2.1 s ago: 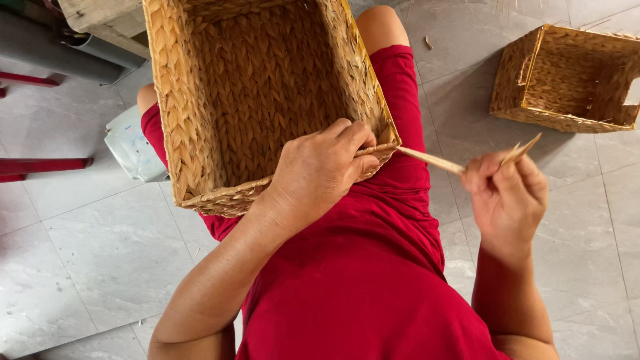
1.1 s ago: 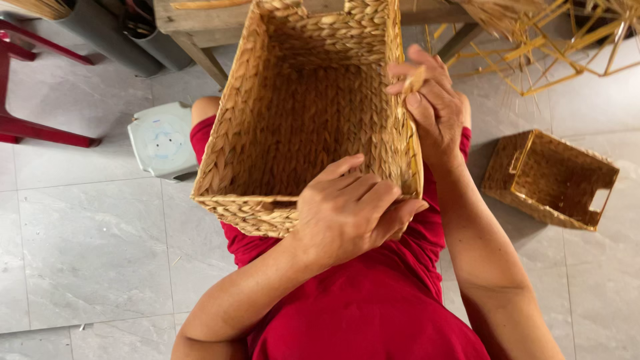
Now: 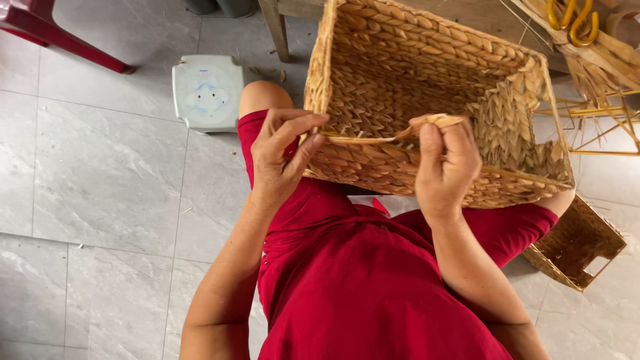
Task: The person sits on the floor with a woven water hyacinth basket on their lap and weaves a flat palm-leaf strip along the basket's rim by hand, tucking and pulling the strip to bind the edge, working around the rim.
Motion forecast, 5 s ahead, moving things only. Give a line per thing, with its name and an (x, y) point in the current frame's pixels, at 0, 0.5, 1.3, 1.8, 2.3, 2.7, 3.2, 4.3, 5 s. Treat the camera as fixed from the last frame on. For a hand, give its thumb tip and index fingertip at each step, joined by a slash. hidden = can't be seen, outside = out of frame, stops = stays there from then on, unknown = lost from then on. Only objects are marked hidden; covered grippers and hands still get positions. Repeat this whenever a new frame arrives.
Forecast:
short tan palm-leaf strip: (395, 136) (396, 107) (383, 76) (365, 106) (354, 109) (352, 123) (345, 120) (384, 93) (358, 112)
left hand: (320, 136)/(320, 120) (324, 155)/(329, 137) (341, 148)/(338, 134) (344, 153)/(332, 132) (335, 156)/(327, 132) (327, 156)/(325, 135) (329, 144)/(324, 138) (349, 143)/(343, 133) (343, 145)/(342, 137)
right hand: (430, 120)/(419, 122) (429, 90)/(421, 91) (410, 56)/(401, 57) (368, 96)/(361, 94) (351, 111)/(344, 110) (359, 141)/(349, 132) (331, 174)/(335, 170) (412, 56)/(407, 33) (370, 92)/(359, 81)

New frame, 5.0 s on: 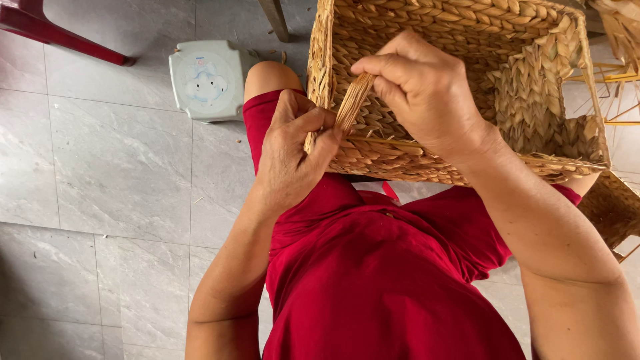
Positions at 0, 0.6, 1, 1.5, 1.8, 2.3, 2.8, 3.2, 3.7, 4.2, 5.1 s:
short tan palm-leaf strip: (355, 98) (353, 111) (353, 113) (352, 113) (350, 118) (353, 112) (365, 163) (374, 167) (353, 189) (363, 83) (353, 126)
left hand: (340, 135)/(339, 126) (345, 148)/(334, 123) (346, 149)/(333, 124) (346, 147)/(335, 123) (354, 151)/(340, 125) (339, 125)/(335, 124) (342, 120)/(339, 124) (342, 129)/(339, 115) (344, 137)/(350, 127) (353, 141)/(343, 129) (349, 149)/(333, 124)
right hand: (368, 74)/(354, 63) (369, 97)/(347, 90) (362, 102)/(346, 96) (359, 111)/(347, 100) (365, 120)/(341, 104) (359, 154)/(360, 144) (389, 195)/(385, 184) (371, 178)/(368, 171) (343, 205)/(339, 199) (367, 70)/(363, 59) (360, 117)/(352, 111)

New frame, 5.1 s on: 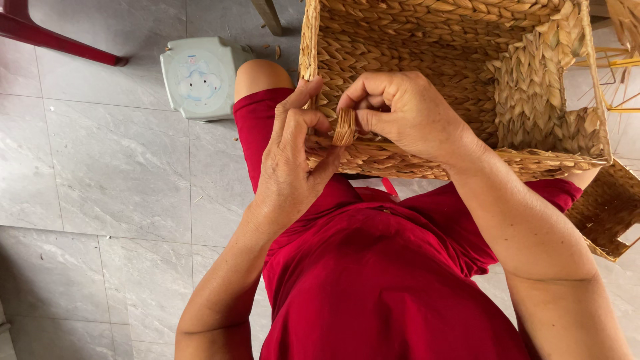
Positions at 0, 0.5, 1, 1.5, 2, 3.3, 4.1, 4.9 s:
short tan palm-leaf strip: (345, 125) (352, 126) (348, 128) (365, 170) (353, 110) (351, 128) (349, 133) (355, 135)
left hand: (342, 149)/(323, 125) (348, 137)/(332, 132) (346, 125)/(335, 126) (344, 150)/(345, 142) (351, 132)/(347, 132) (349, 139)/(343, 134) (351, 152)/(338, 128) (339, 127)/(341, 121)
right hand: (353, 115)/(344, 109) (358, 130)/(350, 116) (354, 156)/(357, 160) (380, 202)/(388, 199) (368, 90)/(356, 78) (370, 126)/(363, 119) (365, 132)/(360, 123) (372, 152)/(365, 146)

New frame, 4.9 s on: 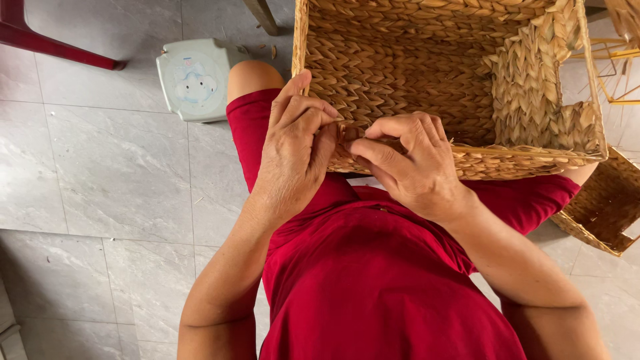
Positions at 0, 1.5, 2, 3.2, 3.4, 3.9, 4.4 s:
short tan palm-leaf strip: (347, 135) (355, 117) (351, 121) (351, 131) (355, 140) (355, 143) (356, 145)
left hand: (331, 127)/(332, 121) (349, 145)/(340, 136) (348, 147)/(340, 132) (352, 140)/(341, 132) (348, 137)/(341, 124) (347, 132)/(339, 131) (336, 140)/(349, 133)
right hand: (364, 152)/(356, 147) (360, 121)/(361, 120) (362, 122)/(349, 114) (367, 130)/(360, 120) (368, 150)/(376, 143) (359, 147)/(361, 152) (365, 151)/(369, 149)

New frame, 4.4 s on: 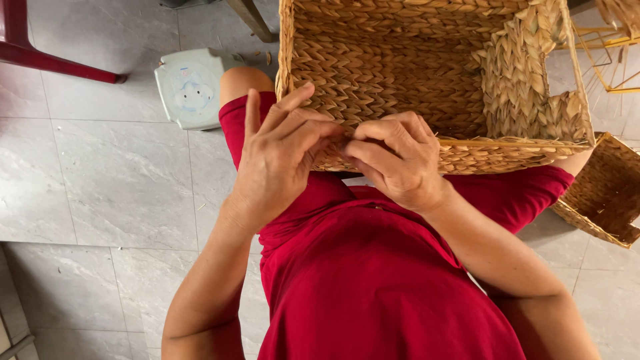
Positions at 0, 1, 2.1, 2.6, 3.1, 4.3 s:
large woven water hyacinth basket: (430, 70) (401, 83) (385, 78) (400, 77) (430, 71) (430, 71)
long tan palm-leaf strip: hidden hidden outside outside (479, 198) (418, 181)
left hand: (323, 139)/(334, 131) (306, 144)/(308, 142) (287, 140)/(281, 137) (308, 139)/(300, 128) (486, 228)/(517, 203) (423, 180)/(434, 174)
right hand: (352, 149)/(354, 146) (529, 122)/(516, 113) outside outside (609, 312)/(583, 304) (413, 126)/(410, 123)

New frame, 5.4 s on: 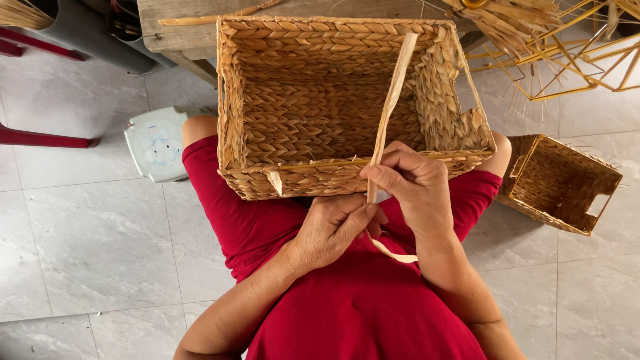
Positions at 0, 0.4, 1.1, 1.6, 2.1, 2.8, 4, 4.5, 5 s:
long tan palm-leaf strip: (375, 165) (386, 188) (315, 124) (256, 110) (221, 132) (215, 145) (377, 231) (329, 178) (320, 171)
left hand: (370, 205)/(381, 218) (386, 229)/(386, 239) (351, 186)/(367, 176) (263, 121)/(280, 123) (127, 74)/(146, 76) (71, 63)/(95, 97) (314, 206)/(314, 197) (271, 176)/(272, 161) (278, 169)/(277, 165)
right hand: (370, 169)/(367, 172) (388, 135)/(383, 138) (434, 149)/(390, 149) (321, 179)/(315, 183) (319, 206)/(318, 219) (352, 226)/(345, 232) (477, 216)/(471, 201) (337, 176)/(344, 171) (324, 171)/(333, 164)

